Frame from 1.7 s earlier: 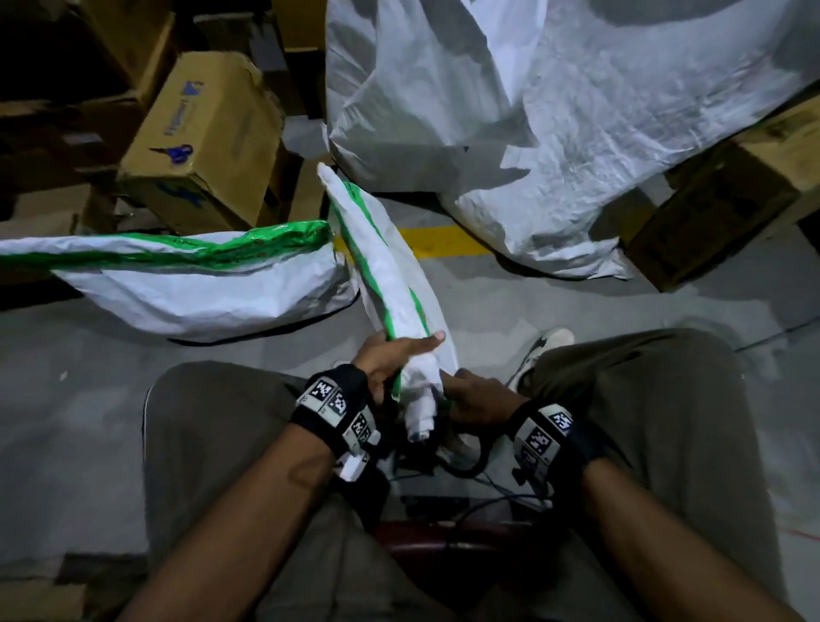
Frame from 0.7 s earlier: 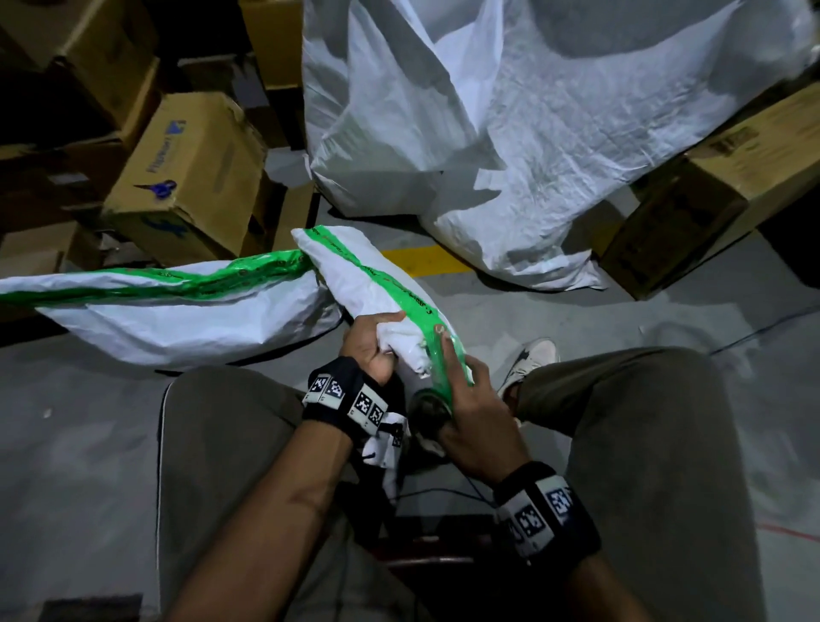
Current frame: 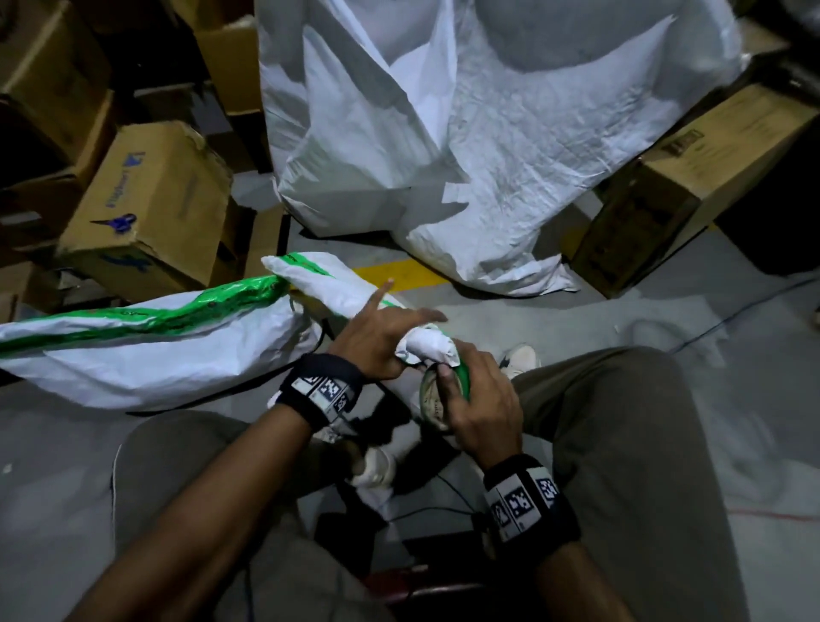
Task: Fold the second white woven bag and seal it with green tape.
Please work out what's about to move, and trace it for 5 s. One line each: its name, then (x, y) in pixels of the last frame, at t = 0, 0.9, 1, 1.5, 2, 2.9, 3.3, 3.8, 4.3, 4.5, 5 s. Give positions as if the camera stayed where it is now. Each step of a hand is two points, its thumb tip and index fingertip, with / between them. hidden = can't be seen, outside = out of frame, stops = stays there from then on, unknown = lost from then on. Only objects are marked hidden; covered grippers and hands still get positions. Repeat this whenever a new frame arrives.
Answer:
white woven bag with green tape: (359, 301) (370, 311) (369, 312) (374, 322) (392, 318) (471, 327) (532, 317) (526, 311) (535, 355) (536, 357) (368, 397)
green tape roll: (442, 395) (448, 419) (452, 421) (477, 388) (476, 388) (429, 414) (435, 373) (461, 372) (603, 312) (579, 277) (360, 337)
left hand: (413, 365)/(446, 319) (432, 375)/(452, 342) (444, 373)/(460, 342) (461, 342)/(435, 348) (472, 323)/(455, 334) (439, 263)/(423, 243) (502, 239)/(488, 217) (513, 259)/(478, 252) (596, 162)/(563, 180) (527, 156)/(497, 175) (280, 277)/(272, 289)
right hand: (441, 369)/(445, 347) (455, 397)/(469, 360) (458, 394)/(467, 365) (477, 377)/(499, 352) (474, 386)/(510, 324) (434, 400)/(457, 312) (428, 361)/(453, 279) (460, 359)/(481, 272) (595, 287)/(597, 183) (592, 272)/(591, 192) (370, 343)/(352, 302)

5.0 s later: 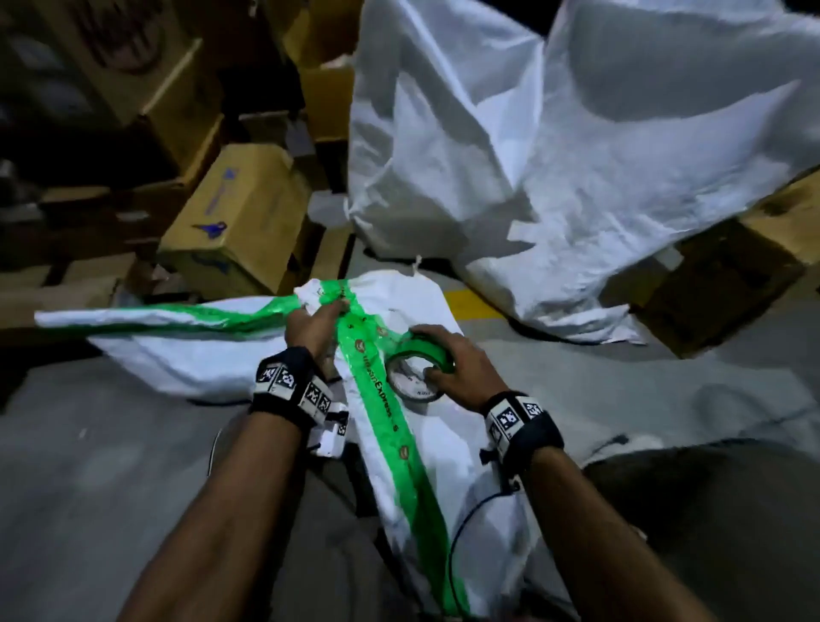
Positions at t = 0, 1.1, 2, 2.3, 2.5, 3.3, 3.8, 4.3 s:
white woven bag with green tape: (416, 430) (371, 390) (400, 409) (392, 396) (389, 396) (391, 383) (386, 400) (379, 390)
green tape roll: (418, 368) (394, 440) (430, 382) (430, 467) (418, 472) (391, 427) (451, 551) (427, 535)
left hand: (349, 301)/(338, 310) (307, 332)/(309, 336) (321, 306)/(313, 315) (329, 317)/(322, 320) (325, 317)/(321, 322) (366, 390)/(352, 410) (333, 353)/(314, 374) (351, 385)/(357, 370)
right hand: (427, 376)/(414, 332) (380, 419)/(356, 377) (425, 358)/(381, 320) (411, 442)/(384, 386) (400, 452)/(373, 396) (391, 439)/(399, 395) (434, 529)/(411, 455) (418, 517)/(386, 449)

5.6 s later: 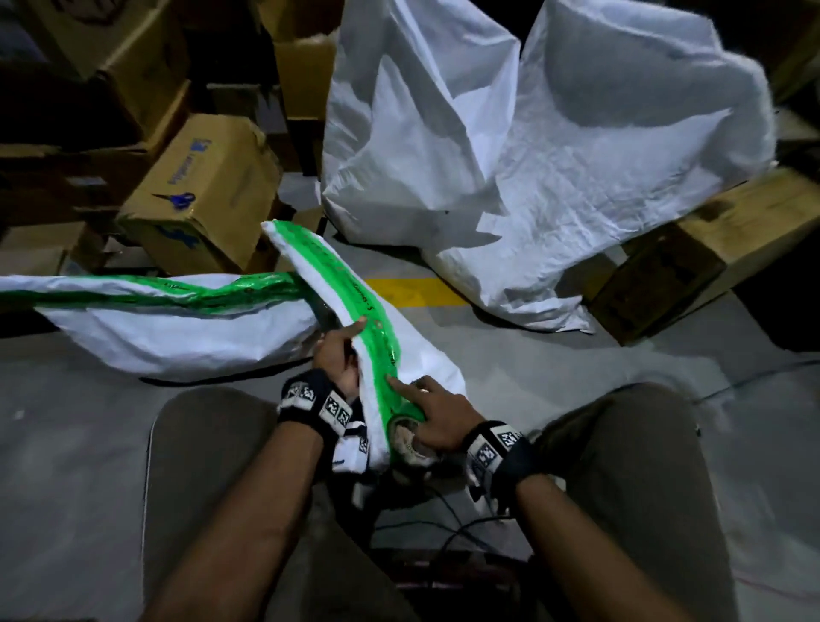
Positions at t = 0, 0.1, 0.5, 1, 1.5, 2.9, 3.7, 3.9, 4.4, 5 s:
white woven bag with green tape: (378, 333) (388, 333) (395, 350) (396, 340) (388, 344) (385, 329) (251, 324) (236, 309) (171, 282) (205, 296)
green tape roll: (413, 439) (413, 447) (424, 463) (435, 463) (414, 471) (397, 452) (147, 411) (129, 404) (107, 373) (128, 385)
blue-handled scissors: (177, 200) (177, 200) (177, 200) (177, 200) (177, 200) (177, 200) (177, 200) (177, 200) (170, 199) (172, 218)
left hand: (371, 329)/(385, 327) (395, 354)/(401, 348) (412, 409)/(411, 416) (401, 376)/(390, 366) (413, 393)/(419, 401) (406, 403)/(404, 378) (169, 373)/(176, 366) (151, 360)/(160, 337) (118, 319)/(156, 318) (157, 331)/(164, 322)
right hand: (403, 430)/(391, 380) (404, 430)/(389, 386) (419, 447)/(402, 423) (433, 451)/(411, 393) (410, 466)/(422, 382) (403, 413)/(412, 376) (206, 330)/(199, 321) (189, 321)/(180, 314) (159, 191)/(170, 181) (157, 222)/(177, 230)

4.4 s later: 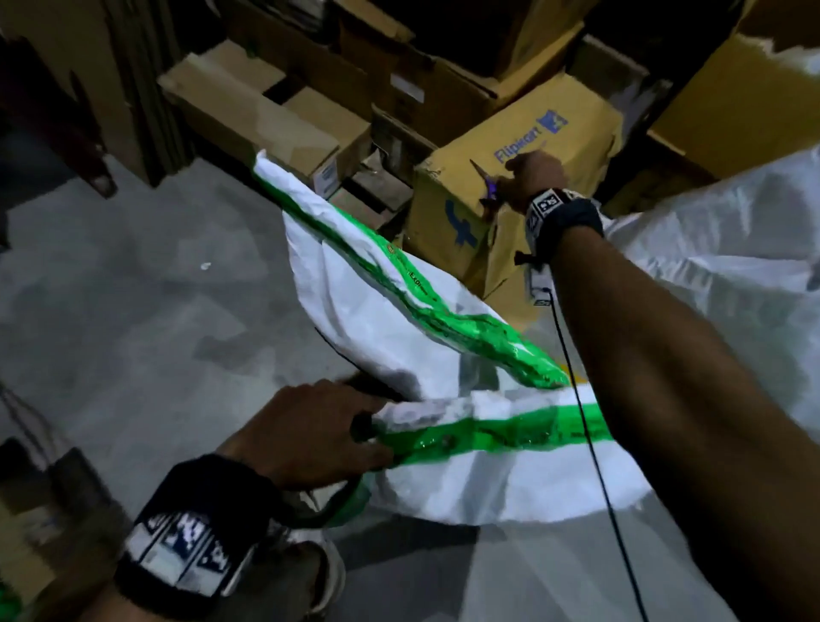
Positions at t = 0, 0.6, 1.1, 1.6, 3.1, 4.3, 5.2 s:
white woven bag with green tape: (506, 449) (523, 499) outside outside outside stops
green tape roll: (327, 500) (332, 500) outside outside outside outside outside
blue-handled scissors: (488, 183) (501, 244) hidden hidden outside outside outside
left hand: (398, 454)/(411, 400) (415, 462)/(417, 412) outside outside outside outside outside
right hand: (494, 176)/(510, 166) (493, 252)/(504, 274) outside outside outside outside outside

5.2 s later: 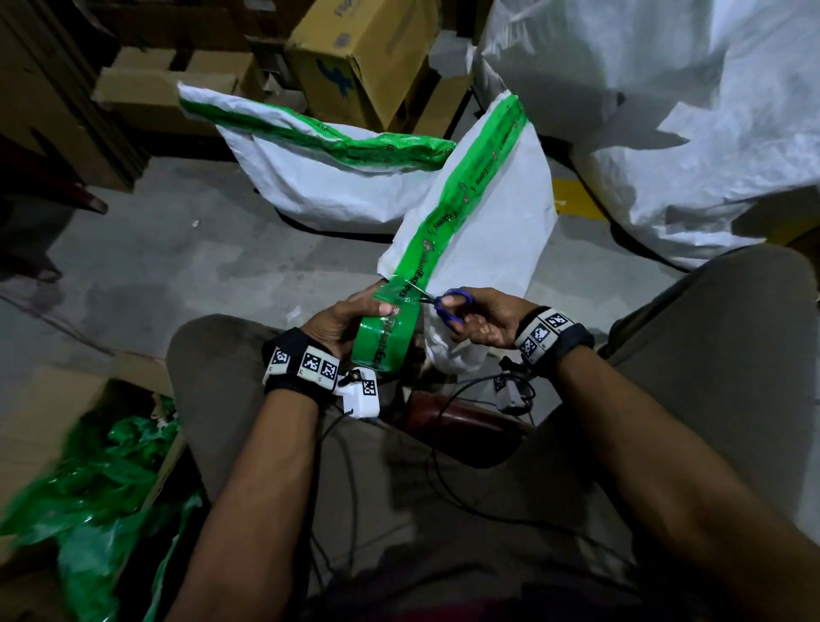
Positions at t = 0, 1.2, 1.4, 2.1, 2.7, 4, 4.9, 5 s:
green tape roll: (384, 333) (385, 342) (386, 342) (353, 284) (419, 293) (441, 327) (409, 294) (397, 284)
blue-handled scissors: (438, 301) (442, 311) (446, 321) (482, 250) (470, 234) (458, 270) (463, 240) (463, 236)
left hand: (400, 315)/(416, 290) (400, 324)/(420, 292) (399, 324)/(421, 292) (336, 257)/(344, 253) (436, 297)/(397, 224) (459, 342)/(449, 224) (440, 294)/(429, 248) (435, 279)/(413, 244)
right hand: (438, 307)/(453, 320) (453, 330)/(456, 309) (458, 329)/(450, 322) (469, 269)/(491, 258) (461, 256)/(479, 227) (447, 292)/(443, 223) (477, 249)/(451, 211) (477, 245)/(450, 209)

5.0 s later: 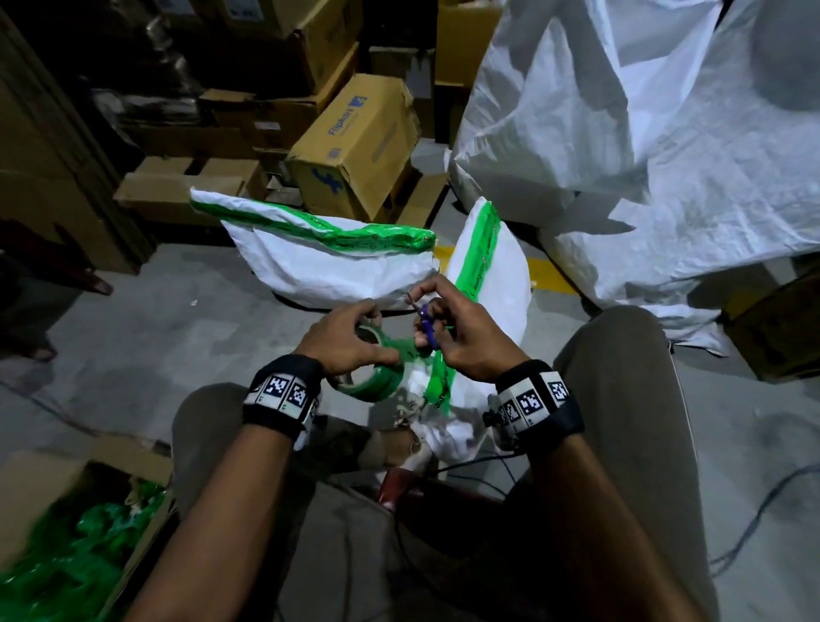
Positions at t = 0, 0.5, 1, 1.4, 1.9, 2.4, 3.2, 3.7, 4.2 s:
green tape roll: (369, 364) (368, 340) (366, 327) (358, 231) (335, 147) (336, 138) stops
blue-handled scissors: (425, 322) (429, 290) (419, 211) (440, 202) (434, 169) (417, 151) (363, 140) (310, 143) (313, 142)
left hand: (402, 360)/(384, 328) (402, 338)/(371, 313) (383, 299)/(378, 308) (363, 221)/(354, 237) (335, 143)/(337, 148) (396, 165)/(395, 164) (351, 159)/(353, 151) (307, 157)/(317, 154) (321, 170)/(327, 166)
right hand: (439, 329)/(412, 300) (439, 311)/(426, 267) (406, 236)/(414, 207) (432, 222)/(454, 210) (432, 193)/(446, 182) (424, 181)/(425, 168) (417, 190)/(411, 183) (422, 193)/(419, 189) (421, 197)/(418, 196)

